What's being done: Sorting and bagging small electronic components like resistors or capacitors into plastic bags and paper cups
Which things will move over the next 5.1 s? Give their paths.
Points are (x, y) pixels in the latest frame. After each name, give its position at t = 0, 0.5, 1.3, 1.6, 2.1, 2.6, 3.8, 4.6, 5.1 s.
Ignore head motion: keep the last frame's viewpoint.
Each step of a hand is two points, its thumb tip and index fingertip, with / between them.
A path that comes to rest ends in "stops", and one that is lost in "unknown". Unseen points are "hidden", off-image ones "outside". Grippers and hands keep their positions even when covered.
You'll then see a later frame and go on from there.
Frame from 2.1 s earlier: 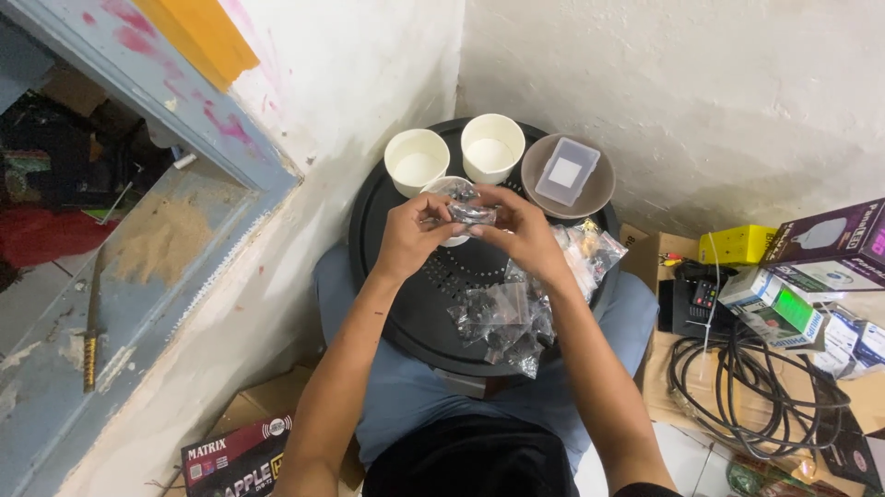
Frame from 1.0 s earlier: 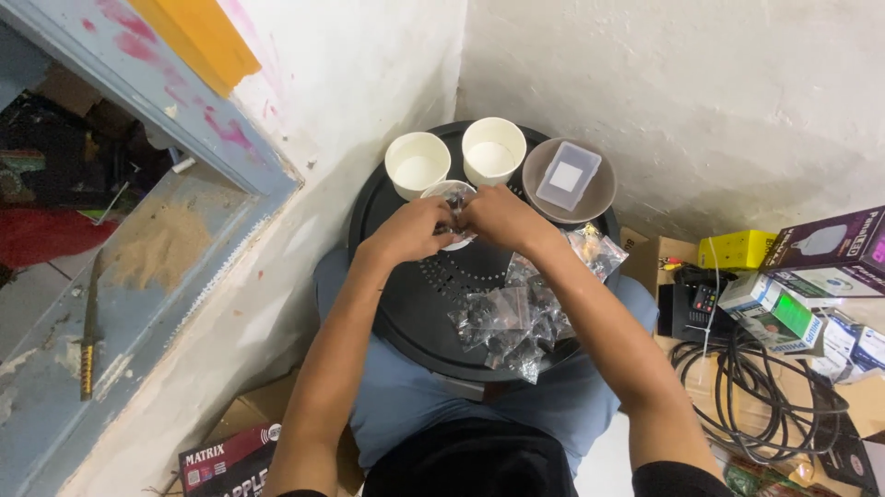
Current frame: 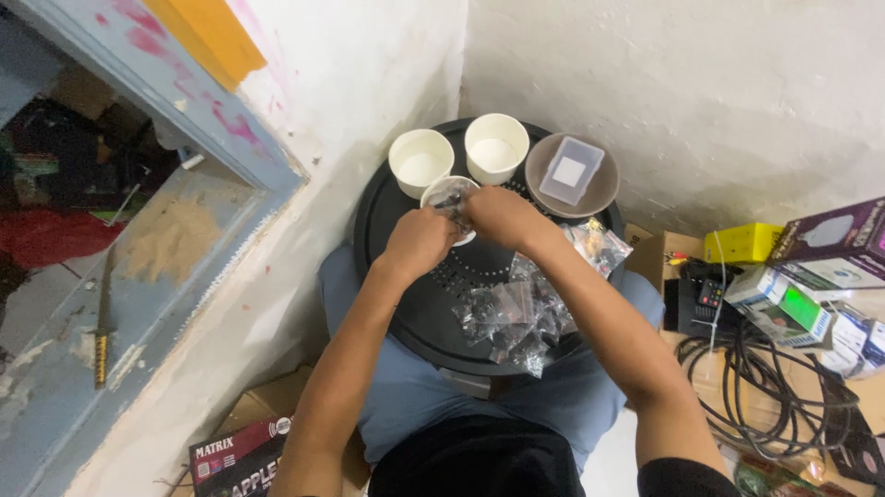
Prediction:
white paper cup filled with component bags: (449, 203) (453, 208) (457, 218) (470, 225) stops
small clear bag of dark components: (501, 302) (501, 302) (501, 302) (501, 302) (500, 298) (509, 257) (469, 215) (465, 225) (470, 237)
left hand: (457, 231)/(456, 236) (448, 242)/(445, 219) (463, 249)/(462, 225) (485, 261)/(480, 234) (465, 256)/(468, 239) (465, 263)/(458, 244) (470, 230)/(467, 223) (467, 234)/(465, 218) (458, 247)/(471, 224)
right hand: (473, 222)/(473, 223) (474, 248)/(475, 236) (522, 219)/(521, 217) (542, 251)/(538, 237) (506, 299)/(498, 282) (520, 244)/(517, 259) (477, 237)/(476, 210) (472, 247)/(471, 228) (484, 252)/(476, 240)

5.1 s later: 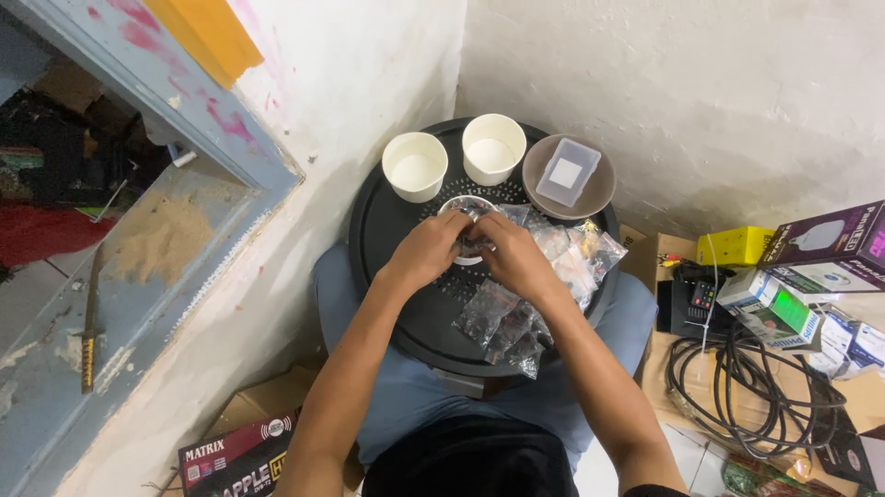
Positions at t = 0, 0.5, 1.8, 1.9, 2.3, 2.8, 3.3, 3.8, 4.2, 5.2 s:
left hand: (456, 246)/(468, 223) (461, 250)/(468, 233) (457, 248)/(458, 238) (458, 249)/(460, 240) (451, 237)/(459, 221) (447, 232)/(455, 210) (442, 218)/(446, 212) (461, 249)/(444, 233) (449, 237)/(456, 215) (466, 267)/(460, 246)
right hand: (482, 252)/(474, 239) (480, 258)/(475, 243) (481, 247)/(481, 242) (481, 253)/(486, 250) (506, 237)/(502, 229) (495, 228)/(490, 221) (503, 225)/(509, 225) (497, 217)/(501, 220) (481, 249)/(473, 232) (474, 249)/(477, 243)

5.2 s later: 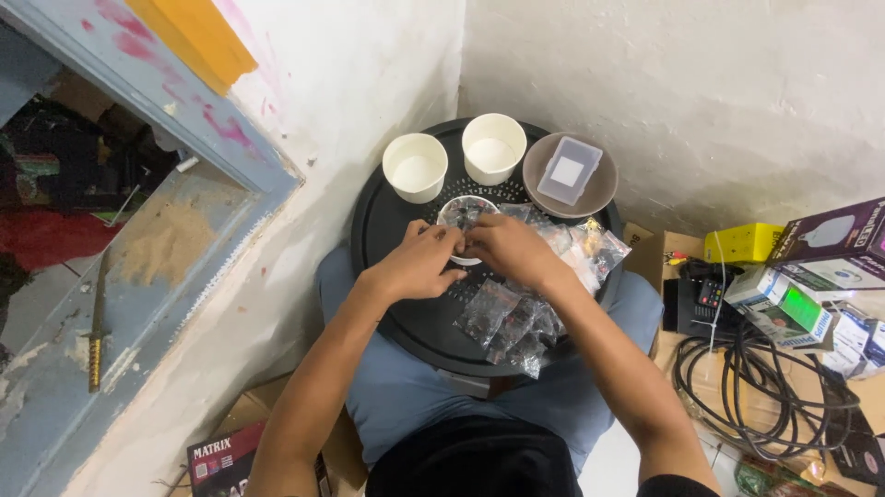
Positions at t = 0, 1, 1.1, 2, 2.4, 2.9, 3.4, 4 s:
left hand: (463, 272)/(457, 251) (440, 245)/(429, 246) (443, 245)/(430, 244) (467, 248)/(449, 219) (468, 251)/(452, 228) (459, 250)/(449, 235) (447, 250)/(441, 241) (442, 247)/(440, 244)
right hand: (471, 253)/(474, 247) (464, 253)/(460, 255) (467, 255)/(463, 259) (501, 237)/(499, 237) (493, 227)/(496, 224) (492, 239)/(501, 238) (489, 236)/(498, 218) (487, 232)/(495, 215)

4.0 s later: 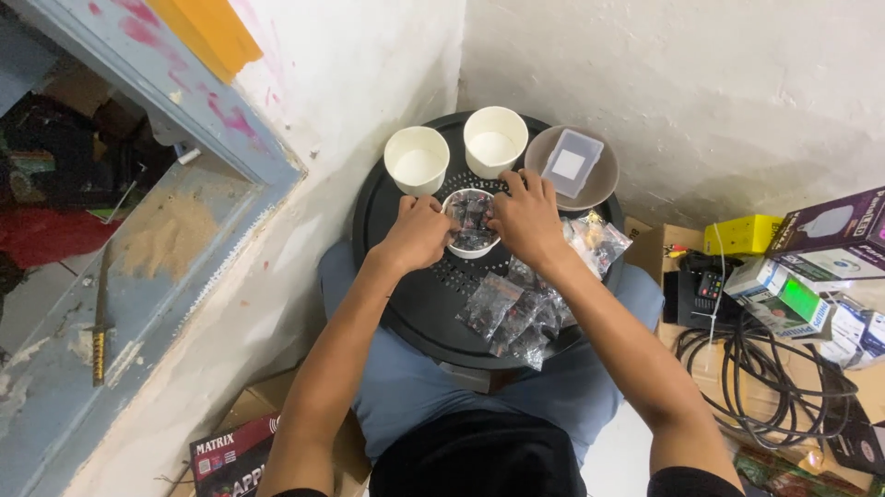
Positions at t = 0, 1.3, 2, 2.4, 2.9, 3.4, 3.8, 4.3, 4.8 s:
small clear bag of dark components: hidden (537, 261) (518, 238) (498, 214) (487, 191) (482, 207) (476, 214) (477, 219) (474, 229)
left hand: (447, 238)/(445, 235) (489, 242)/(477, 240) (513, 245)/(513, 229) (483, 228)/(480, 224) (476, 212)/(468, 201) (471, 223)/(472, 205) (471, 224)/(474, 202) (465, 223)/(471, 208) (465, 230)/(474, 216)
right hand: (493, 224)/(501, 206) (542, 280)/(537, 257) (522, 249)/(516, 214) (493, 235)/(498, 215) (492, 219)/(519, 171) (484, 225)/(501, 169) (485, 226)/(475, 199) (489, 229)/(479, 217) (486, 239)/(480, 221)

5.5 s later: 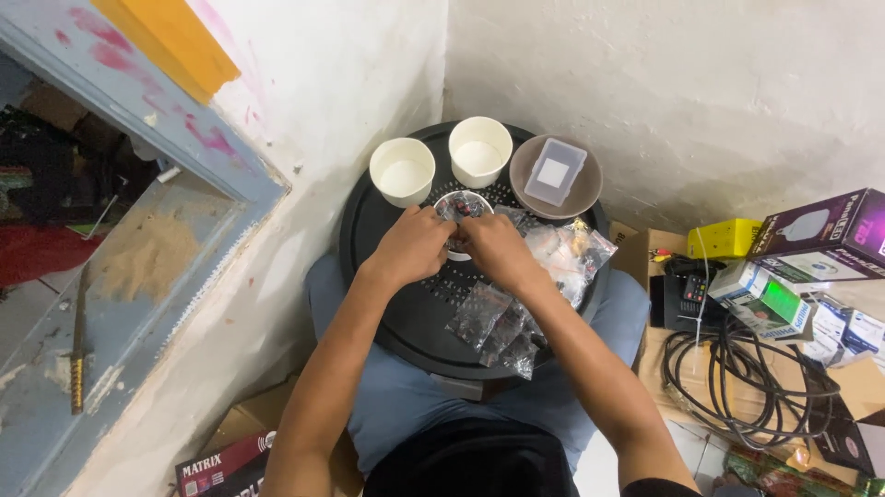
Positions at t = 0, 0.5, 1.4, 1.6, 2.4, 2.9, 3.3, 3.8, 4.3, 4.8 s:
left hand: (442, 241)/(447, 235) (444, 237)/(442, 239) (446, 250)/(451, 247) (440, 246)/(453, 241) (457, 247)/(455, 199) (455, 250)/(457, 206) (463, 232)/(457, 208) (462, 234)/(461, 203) (477, 244)/(470, 208) (477, 247)/(463, 212)
right hand: (469, 243)/(461, 238) (468, 246)/(468, 244) (474, 251)/(470, 252) (471, 255)/(470, 250) (451, 255)/(468, 201) (449, 254)/(468, 203) (478, 232)/(481, 210) (479, 236)/(483, 216) (520, 226)/(517, 212) (493, 309)/(499, 287)

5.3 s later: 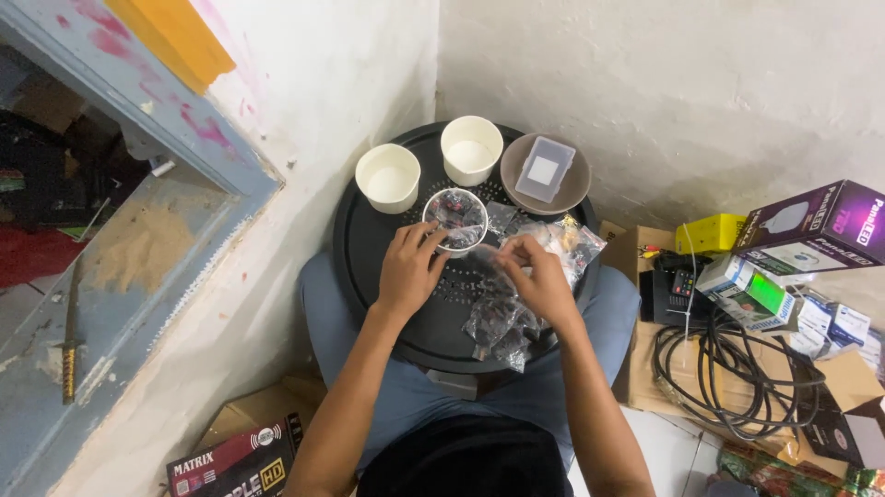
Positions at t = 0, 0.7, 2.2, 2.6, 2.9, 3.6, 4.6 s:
small clear bag of dark components: (483, 265) (453, 229) (448, 233) (452, 228) (495, 198) (464, 219) (436, 224)
left hand: (448, 253)/(446, 232) (449, 240)/(449, 236) (453, 241)/(450, 219) (446, 234)/(442, 214) (444, 247)/(444, 236) (424, 237)/(438, 220) (417, 234)/(426, 225)
right hand: (500, 264)/(501, 253) (468, 258)/(471, 238) (460, 238)/(459, 220) (467, 244)/(466, 218) (506, 204)/(517, 189) (473, 228)/(473, 197) (443, 245)/(437, 232)

